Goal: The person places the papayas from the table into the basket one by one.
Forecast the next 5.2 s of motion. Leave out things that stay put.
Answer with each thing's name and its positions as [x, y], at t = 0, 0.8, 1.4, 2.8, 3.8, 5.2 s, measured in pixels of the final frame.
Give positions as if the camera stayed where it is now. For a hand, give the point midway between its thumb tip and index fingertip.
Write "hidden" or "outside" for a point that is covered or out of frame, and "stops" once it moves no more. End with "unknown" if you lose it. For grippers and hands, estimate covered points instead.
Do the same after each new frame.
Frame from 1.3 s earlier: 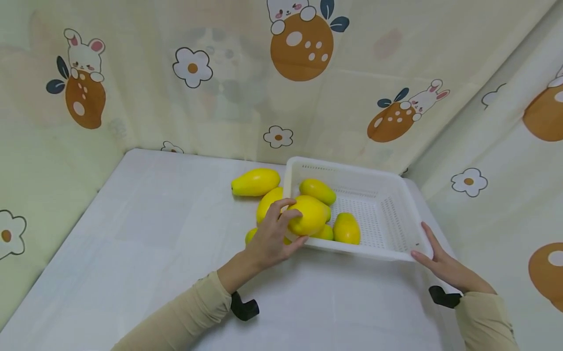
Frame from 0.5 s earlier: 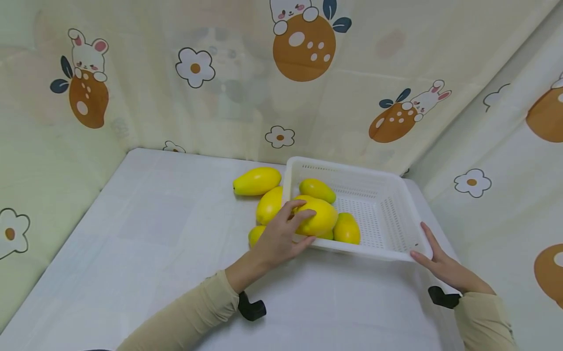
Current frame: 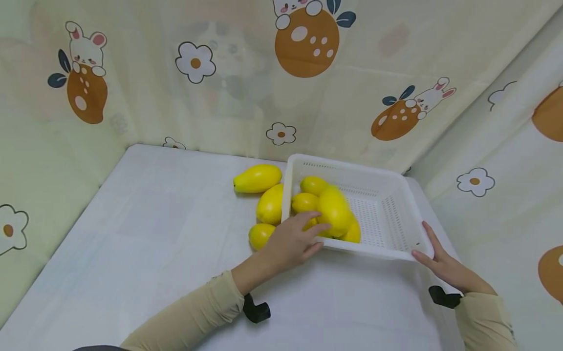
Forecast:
plump yellow papaya: [334, 211] [355, 207] stops
left hand: [334, 233] [334, 239] [322, 214] [255, 176] [255, 184] [259, 181]

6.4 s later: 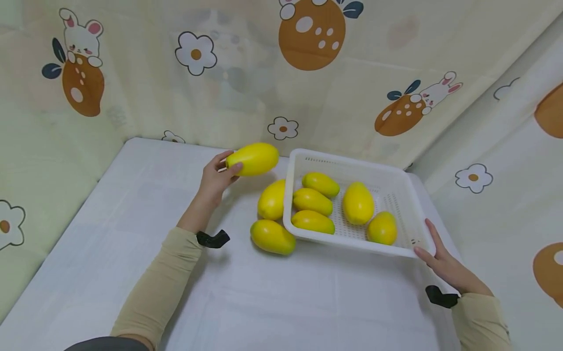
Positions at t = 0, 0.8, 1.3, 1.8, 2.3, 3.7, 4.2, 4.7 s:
long yellow papaya: [253, 160] [272, 156] [296, 174] [313, 194] [322, 209] [344, 214] stops
left hand: [248, 159] [263, 156] [287, 171] [313, 195] [329, 219] [338, 229] [298, 185] [281, 188]

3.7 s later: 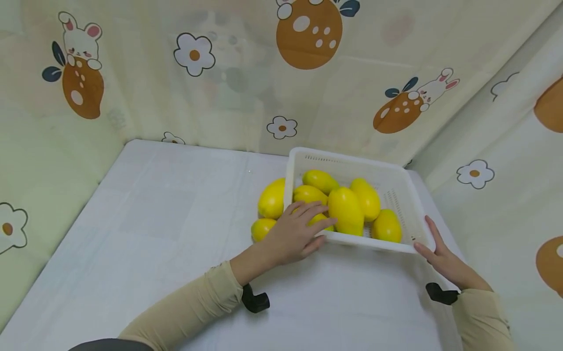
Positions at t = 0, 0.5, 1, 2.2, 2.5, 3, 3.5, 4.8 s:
large yellow papaya: [272, 199] [272, 199] [272, 199] [269, 200] [264, 198] [251, 191] [248, 186] [266, 162]
left hand: [338, 227] [298, 183] [281, 187] [284, 197] [280, 195] [266, 189] [262, 184] [279, 172]

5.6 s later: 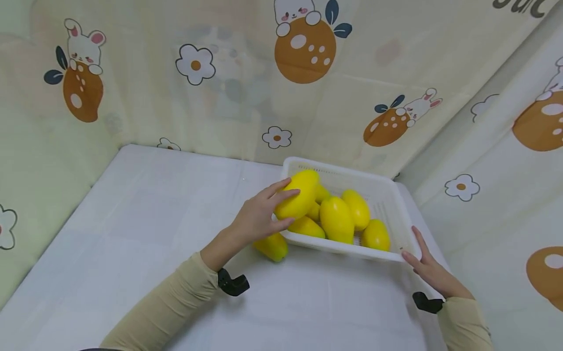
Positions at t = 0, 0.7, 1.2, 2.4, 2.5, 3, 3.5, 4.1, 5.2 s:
large yellow papaya: [296, 195] [315, 200] [319, 189] [321, 182] stops
green-tipped yellow papaya: [271, 245] [271, 245] [271, 245] [271, 245] [271, 245] [271, 245] [269, 240] [268, 241] [261, 204]
left hand: [304, 205] [325, 210] [328, 199] [287, 180] [282, 183] [275, 211] [278, 228] [276, 232] [265, 199]

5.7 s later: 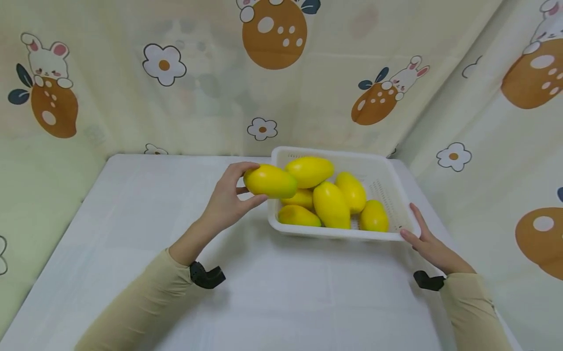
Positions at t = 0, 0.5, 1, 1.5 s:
green-tipped yellow papaya: [271, 181] [291, 191] [295, 193] [296, 191]
left hand: [274, 181] [294, 191] [301, 197] [302, 196]

